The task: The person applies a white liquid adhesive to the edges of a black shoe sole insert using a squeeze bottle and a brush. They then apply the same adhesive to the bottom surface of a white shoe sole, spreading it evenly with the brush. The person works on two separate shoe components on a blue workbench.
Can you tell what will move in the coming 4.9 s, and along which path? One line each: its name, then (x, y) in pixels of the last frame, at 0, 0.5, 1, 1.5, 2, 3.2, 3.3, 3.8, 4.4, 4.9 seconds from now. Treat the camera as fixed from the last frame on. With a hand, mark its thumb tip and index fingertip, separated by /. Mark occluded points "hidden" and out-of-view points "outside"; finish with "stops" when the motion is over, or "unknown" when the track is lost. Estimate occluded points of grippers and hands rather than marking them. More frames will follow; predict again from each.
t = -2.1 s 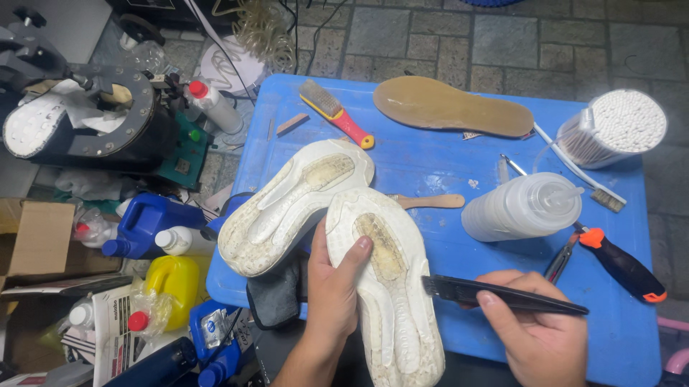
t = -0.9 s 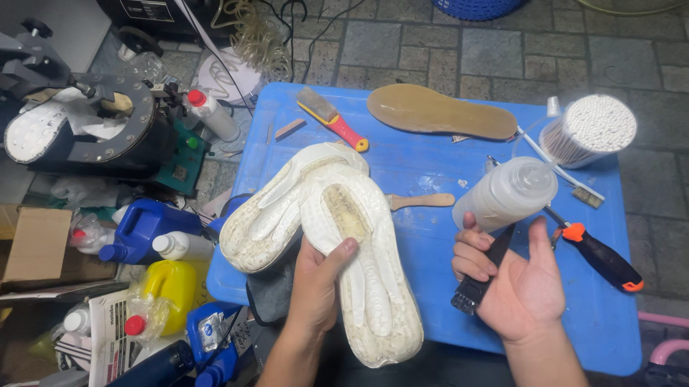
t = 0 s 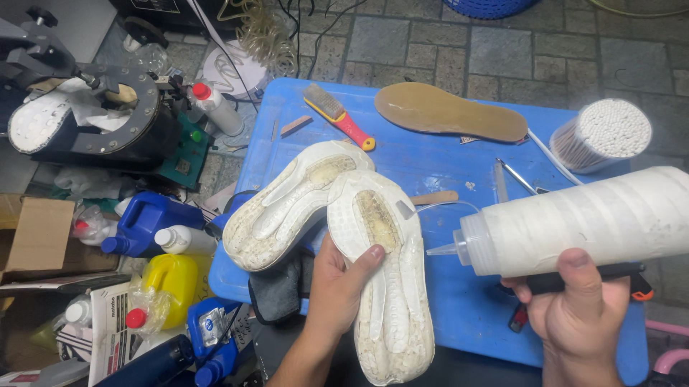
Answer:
shoe with white sole: (385, 274) (386, 274) (383, 273) (380, 269) (374, 259) (375, 244) (373, 240) (364, 239) (384, 267) (385, 273)
black glue brush: (554, 281) (566, 281) (565, 283) (560, 296) (568, 312) (574, 313) (577, 315) (518, 294) (481, 273) (501, 293)
white squeeze bottle: (576, 224) (566, 229) (559, 231) (555, 245) (547, 260) (552, 261) (551, 264) (538, 246) (506, 206) (515, 202)
left hand: (377, 251)/(370, 218) (378, 253)/(370, 219) (374, 248)/(368, 216) (369, 241)/(365, 211) (361, 227)/(358, 199) (358, 207)/(357, 181) (357, 203)/(357, 178) (343, 203)/(347, 179) (373, 248)/(371, 215) (374, 253)/(370, 220)
right hand: (579, 250)/(551, 230) (539, 251)/(539, 229) (537, 254)/(541, 234) (529, 266)/(536, 229) (522, 281)/(541, 231) (541, 288)/(544, 244) (543, 289)/(537, 250) (558, 255)/(512, 239) (525, 203)/(474, 199) (542, 248)/(493, 245)

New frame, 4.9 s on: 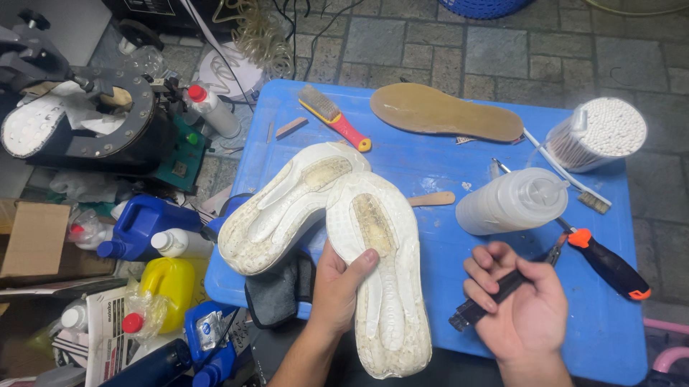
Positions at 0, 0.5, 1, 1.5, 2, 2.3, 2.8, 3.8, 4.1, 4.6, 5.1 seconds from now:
shoe with white sole: (382, 273) (394, 279) (398, 284) (397, 281) (398, 279) (400, 276) (402, 276) (398, 273) (397, 270) stops
black glue brush: (498, 292) (513, 292) (519, 282) (530, 283) (514, 293) (510, 301) (502, 306) (529, 278) (528, 291) (513, 294) (517, 296)
left hand: (372, 254)/(367, 220) (384, 266)/(380, 232) (388, 270)/(384, 234) (384, 270)/(381, 234) (387, 272)/(381, 236) (392, 273)/(382, 237) (395, 272)/(382, 236) (388, 263)/(381, 228) (386, 256)/(379, 223) (385, 254)/(377, 221) (384, 251)/(377, 219)
right hand: (538, 247)/(490, 245) (519, 284)/(509, 276) (512, 275)/(509, 267) (528, 274)/(524, 271) (513, 286)/(513, 277) (503, 290)/(505, 280) (490, 295)/(499, 283) (531, 274)/(532, 267) (527, 284)/(525, 279) stops

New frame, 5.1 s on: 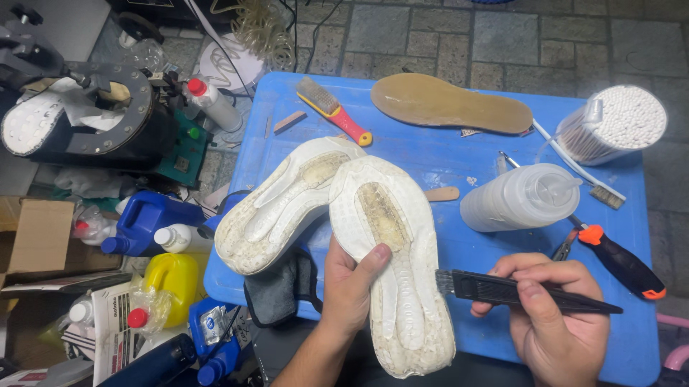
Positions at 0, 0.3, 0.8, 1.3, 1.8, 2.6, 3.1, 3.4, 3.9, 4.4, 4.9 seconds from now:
shoe with white sole: (396, 264) (393, 255) (395, 256) (395, 260) (393, 259) (385, 245) (382, 244) (390, 249) (395, 251) (397, 254) (407, 258)
black glue brush: (522, 293) (525, 310) (534, 320) (518, 289) (523, 314) (540, 322) (538, 322) (537, 336) (540, 335) (544, 345) (542, 292)
left hand: (382, 248)/(375, 214) (382, 242)/(374, 208) (382, 241)/(373, 209) (379, 242)/(377, 210) (376, 241)/(373, 208) (370, 227)/(364, 197) (362, 216)/(363, 189) (368, 215)/(374, 189) (372, 216)/(382, 191) (378, 217)/(387, 192) (392, 225)/(398, 197)
right hand: (530, 285)/(526, 275) (522, 300)/(519, 291) (523, 314)/(525, 301) (525, 283)/(521, 275) (525, 307)/(522, 299) (526, 312)/(527, 305) (543, 318)/(538, 310) (539, 338)/(533, 318) (548, 346)/(538, 322) (546, 366)/(536, 333) (535, 299)/(542, 286)

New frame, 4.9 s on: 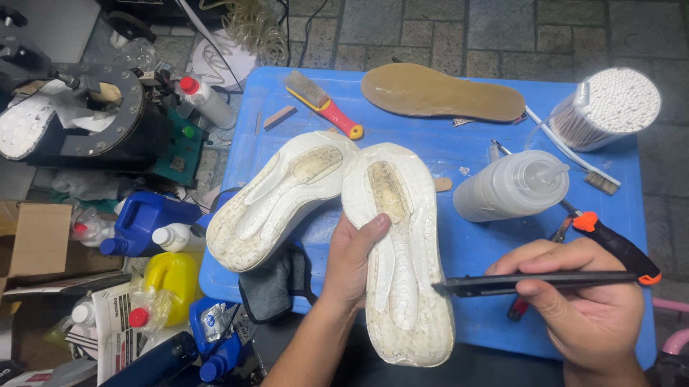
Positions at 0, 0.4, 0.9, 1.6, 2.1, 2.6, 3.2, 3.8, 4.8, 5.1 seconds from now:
shoe with white sole: (399, 253) (402, 250) (405, 247) (409, 254) (399, 241) (406, 252) (353, 264) (378, 273) (391, 294) (395, 288)
black glue brush: (533, 283) (523, 281) (529, 274) (536, 272) (527, 310) (557, 294) (611, 270) (500, 289) (553, 246) (552, 245)
white squeeze bottle: (509, 187) (509, 187) (509, 187) (509, 187) (509, 187) (509, 187) (509, 187) (509, 187) (557, 188) (557, 187)
left hand: (383, 220)/(389, 192) (388, 222)/(390, 193) (394, 228)/(389, 194) (401, 237)/(398, 199) (388, 213)/(383, 186) (395, 240)/(389, 201) (335, 246)/(337, 211) (363, 253)/(371, 217) (381, 276)/(390, 237) (383, 274)/(388, 235)
right hand: (527, 290)/(533, 277) (516, 282)/(522, 270) (516, 269)/(527, 260) (521, 264)/(545, 257) (520, 303)/(531, 295) (571, 288)/(561, 283) (667, 271)/(635, 275) (572, 214)/(459, 219) (588, 205)/(576, 183) (588, 199)/(561, 190)

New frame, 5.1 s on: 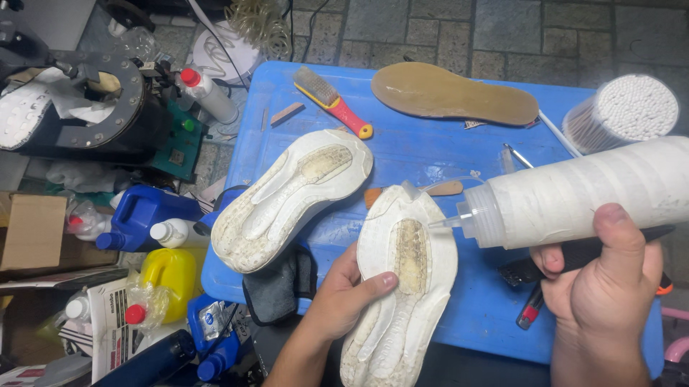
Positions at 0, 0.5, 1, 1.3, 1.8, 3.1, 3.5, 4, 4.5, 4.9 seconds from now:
shoe with white sole: (404, 295) (397, 284) (388, 241) (379, 242) (376, 239) (362, 223) (360, 224) (353, 221) (328, 270) (319, 272)
black glue brush: (571, 256) (577, 260) (595, 307) (603, 318) (597, 301) (614, 319) (598, 312) (535, 288) (477, 280) (481, 308)
white squeeze bottle: (578, 197) (584, 200) (593, 248) (598, 258) (594, 244) (606, 262) (598, 256) (540, 225) (504, 205) (507, 206)
left hand: (391, 280)/(396, 239) (388, 264)/(391, 228) (383, 225)/(377, 196) (367, 220)/(360, 195) (359, 218)/(349, 192) (334, 205)/(328, 179) (335, 214)/(327, 189) (329, 227)/(321, 199) (299, 281)/(303, 247) (289, 290)/(290, 251)
right hand: (612, 210)/(581, 200) (621, 222)/(594, 208) (631, 279)/(617, 231) (629, 285)/(632, 237) (616, 271)/(608, 238) (638, 286)/(637, 253) (619, 280)/(617, 243) (610, 221)/(547, 211) (519, 206)/(457, 210) (515, 239)/(439, 238)

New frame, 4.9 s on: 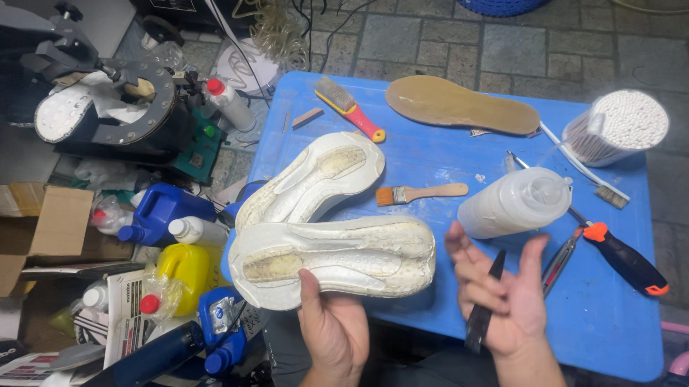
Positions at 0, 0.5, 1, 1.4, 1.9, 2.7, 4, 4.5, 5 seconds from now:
shoe with white sole: (332, 261) (345, 272) (386, 289) (401, 294) (413, 303) (408, 315) (420, 315) (418, 313) (415, 311)
black glue brush: (486, 301) (433, 309) (449, 282) (464, 283) (472, 291) (519, 255) (481, 262) (474, 269) (468, 284)
left hand: (303, 274)/(304, 242) (342, 300)/(333, 264) (402, 320)/(380, 283) (360, 306)/(337, 267) (370, 244)/(418, 232) (365, 286)/(408, 248) (405, 294)/(415, 251) (401, 285)/(415, 248) (395, 274)/(411, 245)
right hand: (519, 236)/(446, 235) (426, 270)/(422, 236) (436, 250)/(423, 226) (444, 257)/(429, 231) (447, 274)/(427, 240) (518, 259)/(497, 243) (456, 280)/(463, 256) (455, 281)/(461, 258) (446, 289)/(450, 264)

